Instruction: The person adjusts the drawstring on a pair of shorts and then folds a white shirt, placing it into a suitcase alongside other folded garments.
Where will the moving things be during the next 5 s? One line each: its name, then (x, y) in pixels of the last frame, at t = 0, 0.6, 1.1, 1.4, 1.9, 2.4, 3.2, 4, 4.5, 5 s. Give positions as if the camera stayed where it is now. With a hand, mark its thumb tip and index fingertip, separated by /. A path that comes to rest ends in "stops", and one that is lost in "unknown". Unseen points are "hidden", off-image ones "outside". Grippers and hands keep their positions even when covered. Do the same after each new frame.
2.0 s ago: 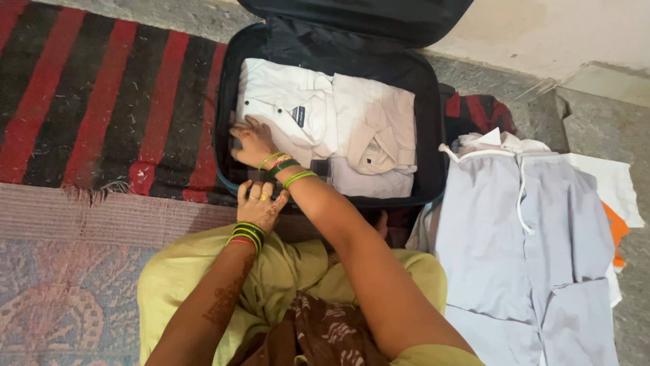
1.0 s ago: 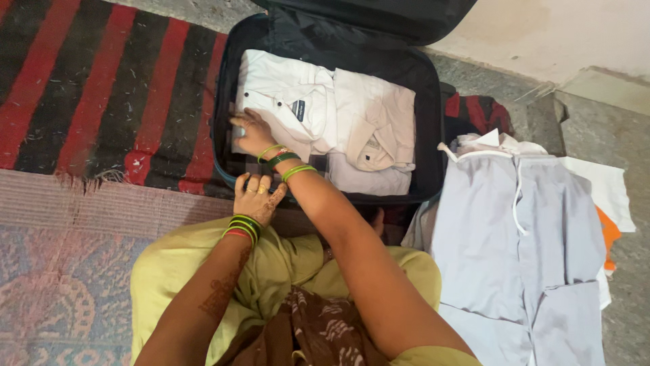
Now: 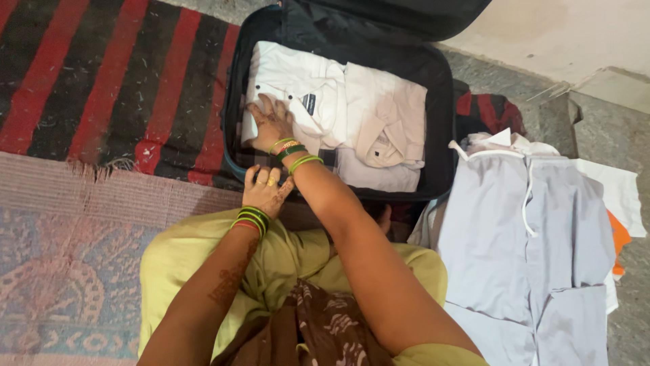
white button-up shirt with dark buttons: (297, 96) (298, 88) (375, 99) (457, 149) (358, 228) (350, 216) (345, 209) (339, 226) (329, 235) (339, 155)
left hand: (283, 187)/(290, 177) (278, 187)/(290, 177) (283, 189)/(295, 177) (289, 207)/(295, 184) (295, 222)/(301, 211) (299, 239)/(303, 219) (300, 242)/(301, 224) (303, 252)/(307, 245) (310, 272)/(305, 246) (279, 194)/(275, 186)
right hand: (246, 145)/(248, 107) (283, 104)/(285, 96) (435, 92)/(424, 82) (505, 151)/(493, 131) (334, 273)/(326, 254) (387, 238)/(410, 223) (339, 252)/(372, 224) (350, 254)/(381, 237) (370, 256)/(381, 224) (408, 209)/(392, 193)

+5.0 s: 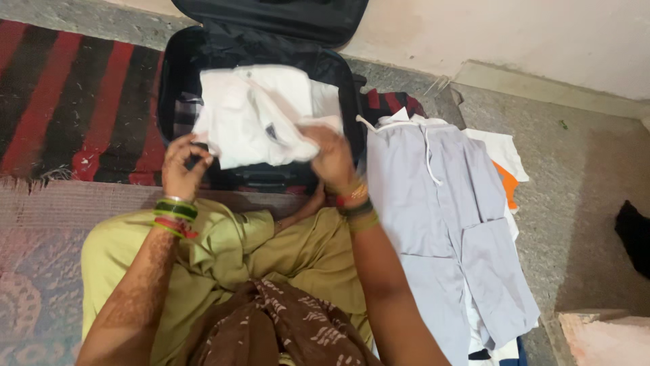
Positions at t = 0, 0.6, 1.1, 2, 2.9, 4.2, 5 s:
white button-up shirt with dark buttons: (256, 116) (265, 151) (254, 165) (236, 241) (254, 227) (257, 218) (258, 217)
left hand: (209, 164)/(204, 157) (229, 157)/(243, 137) (197, 207)/(208, 200) (178, 356)/(190, 347) (234, 192)/(234, 161) (243, 191)/(237, 174) (225, 202)/(212, 183)
right hand: (319, 150)/(303, 136) (302, 206)/(303, 198) (299, 203)/(307, 184) (317, 330)/(305, 317) (284, 185)/(290, 155) (279, 163)/(284, 156) (301, 167)/(304, 157)

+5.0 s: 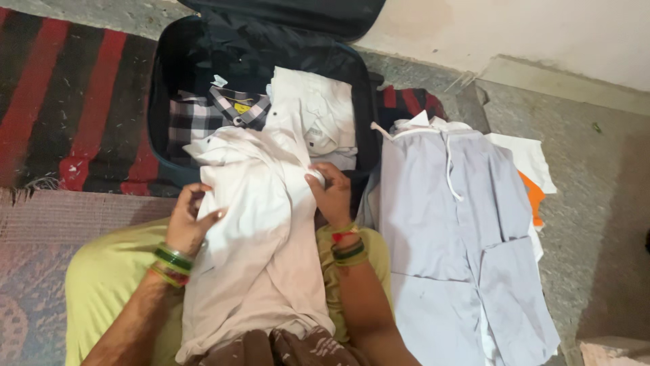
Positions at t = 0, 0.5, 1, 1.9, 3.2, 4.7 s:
white button-up shirt with dark buttons: (258, 232) (263, 246) (260, 246) (254, 243) (246, 234) (245, 239)
left hand: (224, 214)/(211, 192) (217, 257)/(220, 233) (223, 229)/(229, 220) (222, 174)/(219, 162) (224, 168)/(222, 165) (220, 180)/(229, 166)
right hand: (307, 180)/(311, 169) (318, 197)/(325, 201) (304, 213)/(296, 201) (258, 170)/(258, 161) (232, 175)/(239, 162) (243, 168)/(241, 167)

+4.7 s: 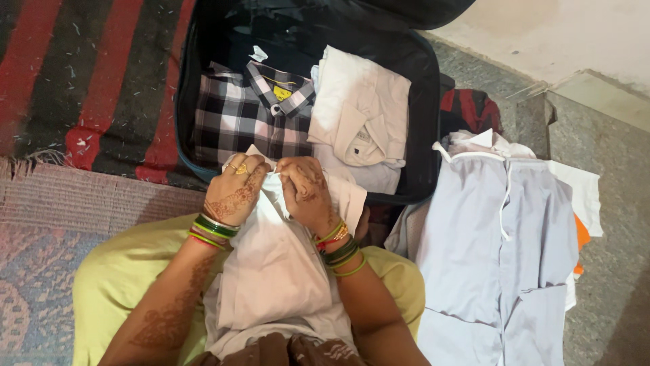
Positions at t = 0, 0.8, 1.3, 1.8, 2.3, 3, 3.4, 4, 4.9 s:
white button-up shirt with dark buttons: (276, 252) (284, 249) (287, 237) (284, 250) (279, 248) (280, 251) (278, 251) (278, 253) (280, 246)
left hand: (256, 181)/(268, 168) (254, 162)/(255, 139) (267, 169)/(273, 149) (285, 173)/(284, 143) (286, 174)/(284, 143) (286, 171)/(293, 145) (285, 170)/(291, 134) (284, 172)/(295, 143) (278, 158)/(280, 133)
right hand: (284, 175)/(283, 175) (341, 154)/(345, 149) (352, 146)/(353, 141) (305, 176)/(310, 168) (297, 175)/(299, 165) (299, 174)/(302, 169) (299, 176)/(300, 168) (303, 171)/(304, 168) (331, 155)/(329, 148)

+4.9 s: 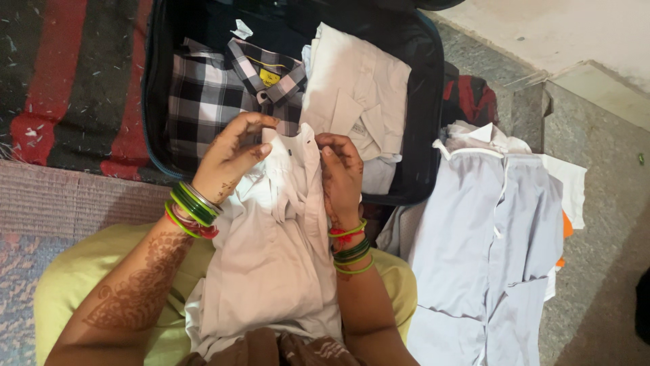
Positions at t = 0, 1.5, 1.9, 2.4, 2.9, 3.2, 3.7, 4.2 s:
white button-up shirt with dark buttons: (269, 244) (268, 260) (262, 256) (262, 248) (286, 228) (273, 239) (262, 240) (251, 270)
left hand: (268, 150)/(270, 124) (277, 183)/(285, 160) (272, 173)/(277, 154) (268, 195)/(280, 171) (223, 282)/(223, 254) (231, 323)/(228, 290) (222, 314)/(225, 295) (151, 310)/(144, 305)
right hand: (325, 148)/(323, 141) (265, 183)/(270, 163) (268, 178)/(273, 156) (265, 195)/(271, 167) (406, 142)/(439, 125) (320, 206)/(319, 182) (319, 203)/(319, 194) (289, 237)/(281, 191)

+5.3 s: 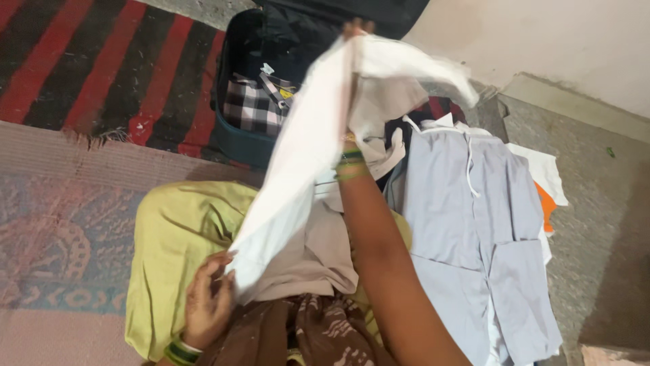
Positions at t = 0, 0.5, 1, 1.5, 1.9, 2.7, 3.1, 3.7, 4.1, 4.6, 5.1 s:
white button-up shirt with dark buttons: (305, 173) (269, 206) (256, 201) (253, 206) (249, 206) (244, 207) (271, 204) (272, 200) (277, 200) (293, 188) (290, 188)
left hand: (231, 275)/(226, 256) (179, 290)/(190, 257) (233, 179)/(228, 140) (182, 162)/(179, 148) (282, 238)/(262, 220) (295, 292)/(292, 248) (306, 300)/(318, 265) (179, 271)/(203, 250) (167, 263)/(186, 242) (173, 209)/(173, 202) (189, 217)/(175, 201)
right hand: (278, 93)/(274, 62) (314, 167)/(310, 156) (352, 181)/(370, 161) (339, 194)/(349, 177) (342, 203)/(356, 180) (339, 160)/(346, 160) (454, 164)/(458, 172) (369, 220)/(357, 206) (367, 234)/(379, 226) (420, 221)/(434, 204) (395, 236)/(402, 226)

